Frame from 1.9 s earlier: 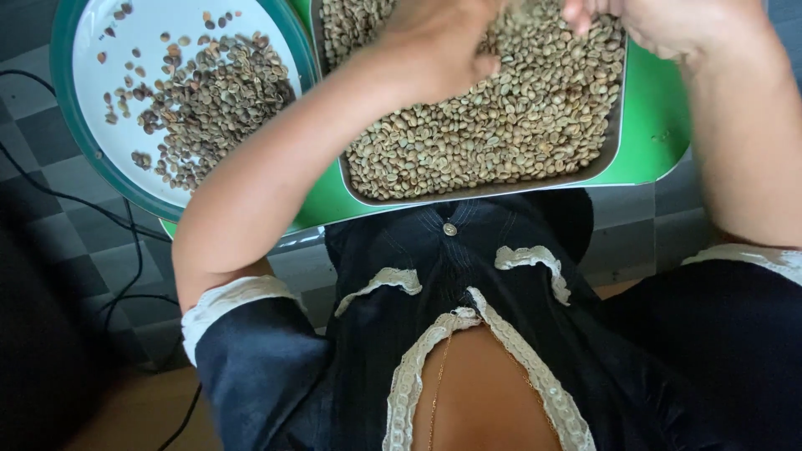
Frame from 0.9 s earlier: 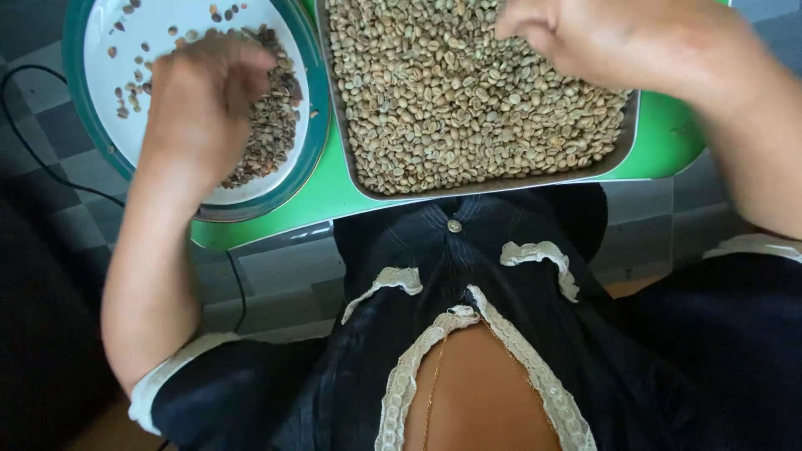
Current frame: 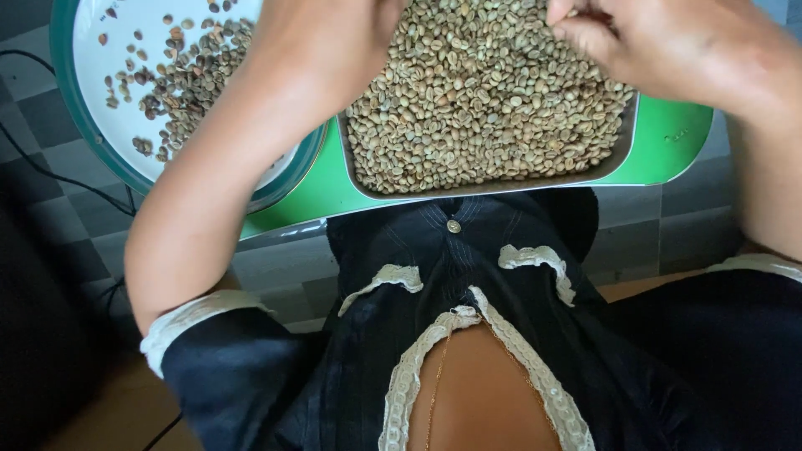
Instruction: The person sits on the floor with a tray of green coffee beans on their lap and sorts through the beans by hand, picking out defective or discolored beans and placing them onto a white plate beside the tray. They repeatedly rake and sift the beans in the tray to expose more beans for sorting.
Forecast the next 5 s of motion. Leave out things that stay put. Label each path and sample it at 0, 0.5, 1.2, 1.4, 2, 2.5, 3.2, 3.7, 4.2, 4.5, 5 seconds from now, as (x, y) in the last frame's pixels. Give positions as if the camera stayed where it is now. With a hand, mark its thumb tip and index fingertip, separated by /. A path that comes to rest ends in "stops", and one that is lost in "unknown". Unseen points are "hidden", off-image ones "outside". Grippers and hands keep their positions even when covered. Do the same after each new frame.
pile of green coffee beans: (482, 94) (482, 94) (482, 94) (482, 94) (447, 96) (475, 82) (475, 82) (475, 82) (472, 83) (478, 86) (474, 99)
right hand: (568, 25)/(563, 23) (612, 4)/outside (538, 10)/(523, 10) (613, 55)/(627, 33) (484, 88)/(423, 36) (671, 78)/(656, 57) (564, 36)/(547, 39) (576, 43)/(556, 30) (562, 86)/(562, 32) (528, 89)/(481, 14) (534, 56)/(469, 15)

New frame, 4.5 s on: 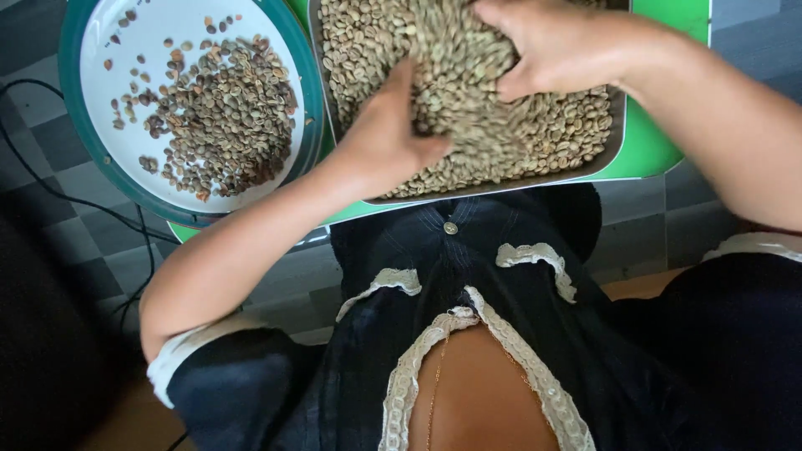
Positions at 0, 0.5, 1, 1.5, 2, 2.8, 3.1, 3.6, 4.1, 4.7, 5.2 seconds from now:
left hand: (445, 146)/(422, 57) (381, 134)/(389, 45) (330, 138)/(341, 101) (424, 43)/(429, 42) (436, 56)/(459, 60) (427, 53)/(454, 37) (397, 71)/(421, 24) (367, 87)/(397, 57) (516, 112)/(513, 100) (433, 71)/(432, 82) (374, 31)/(415, 21)
right hand: (516, 91)/(465, 20) (516, 59)/(449, 23) (601, 56)/(579, 49) (561, 34)/(539, 24) (526, 82)/(507, 65) (605, 54)/(576, 39) (609, 35)/(607, 22) (585, 43)/(583, 46) (610, 18)/(604, 37) (578, 65)/(588, 63) unknown

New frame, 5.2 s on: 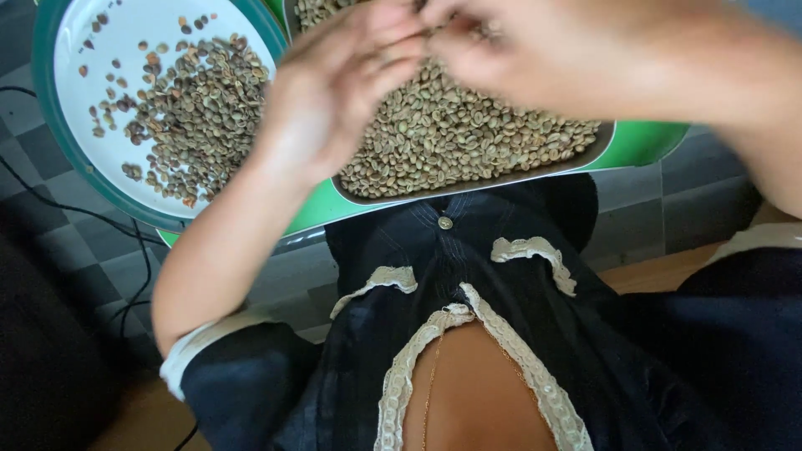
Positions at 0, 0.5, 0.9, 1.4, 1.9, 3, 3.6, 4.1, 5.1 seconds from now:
pile of green coffee beans: (457, 115) (457, 115) (457, 115) (457, 115) (457, 115) (457, 115) (457, 115) (439, 73) (473, 79)
left hand: (353, 21)/(396, 9) (297, 121)/(298, 86) (338, 99)/(349, 67) (495, 24)/(514, 29) (396, 64)/(429, 28) (329, 116)/(336, 81) (369, 16)/outside (260, 89)/(262, 55) (437, 58)/(467, 24)

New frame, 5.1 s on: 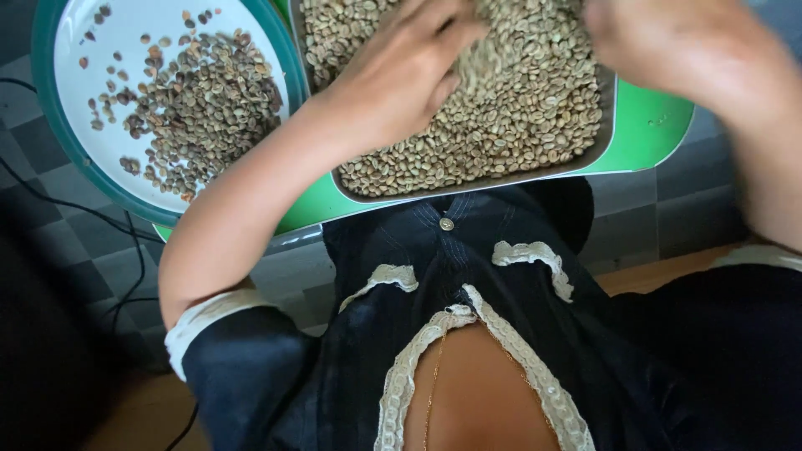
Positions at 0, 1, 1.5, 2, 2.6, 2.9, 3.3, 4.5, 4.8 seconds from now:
pile of green coffee beans: (482, 90) (457, 93) stops
left hand: (445, 66)/(477, 33) (355, 115)/(362, 90) (345, 89)/(360, 68) (317, 28)/outside (232, 97)/(226, 74) (321, 57)/(325, 38) (448, 66)/(447, 56) (428, 44)/(426, 43) (398, 31)/(406, 29)

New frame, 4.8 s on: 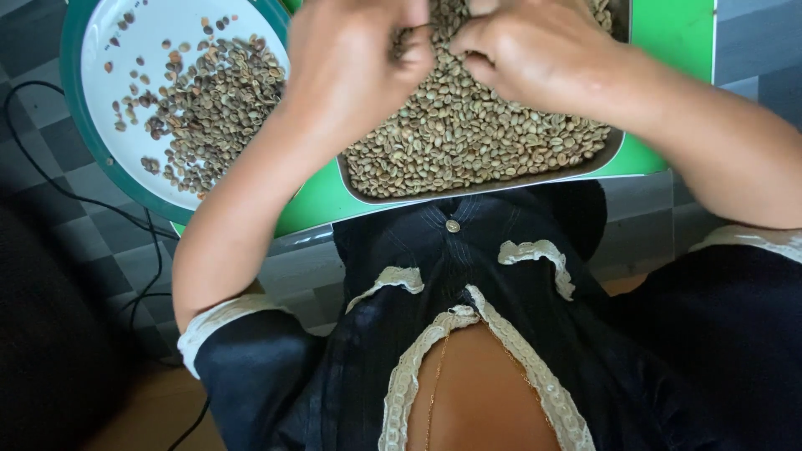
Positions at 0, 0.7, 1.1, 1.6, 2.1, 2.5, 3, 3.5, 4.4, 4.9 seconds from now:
pile of green coffee beans: (464, 110) (464, 110) (464, 110) (464, 110) (453, 71) (465, 71) (473, 75) (471, 41) (471, 80) (471, 82)
left hand: (405, 38)/(412, 36) (307, 90)/(311, 78) (360, 35)/(425, 43) (234, 110)/(245, 85) (372, 140)/(348, 70) (478, 92)/outside (360, 144)/(364, 79) (333, 115)/(337, 57) (332, 95)/(338, 44) (413, 56)/(454, 11)
right hand: (487, 57)/(481, 63) (549, 78)/(508, 77) (429, 73)/(382, 71) (583, 41)/(572, 28) (501, 87)/(479, 34) (489, 63)/outside (555, 20)/(538, 8) (440, 103)/(386, 88) (560, 12)/outside (568, 60)/(503, 80)

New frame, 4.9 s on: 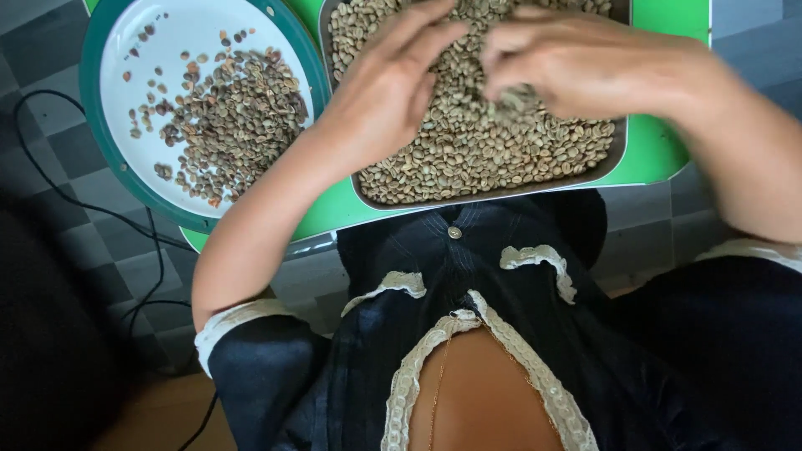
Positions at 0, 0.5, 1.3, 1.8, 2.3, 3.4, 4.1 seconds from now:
left hand: (418, 73)/(458, 31) (388, 95)/(406, 76) unknown
right hand: (567, 77)/(505, 95) (522, 26)/(501, 26) (572, 31)/(546, 25) (582, 34)/(559, 23) (574, 49)/(553, 51) (481, 61)/(485, 64) (403, 68)/(422, 74)

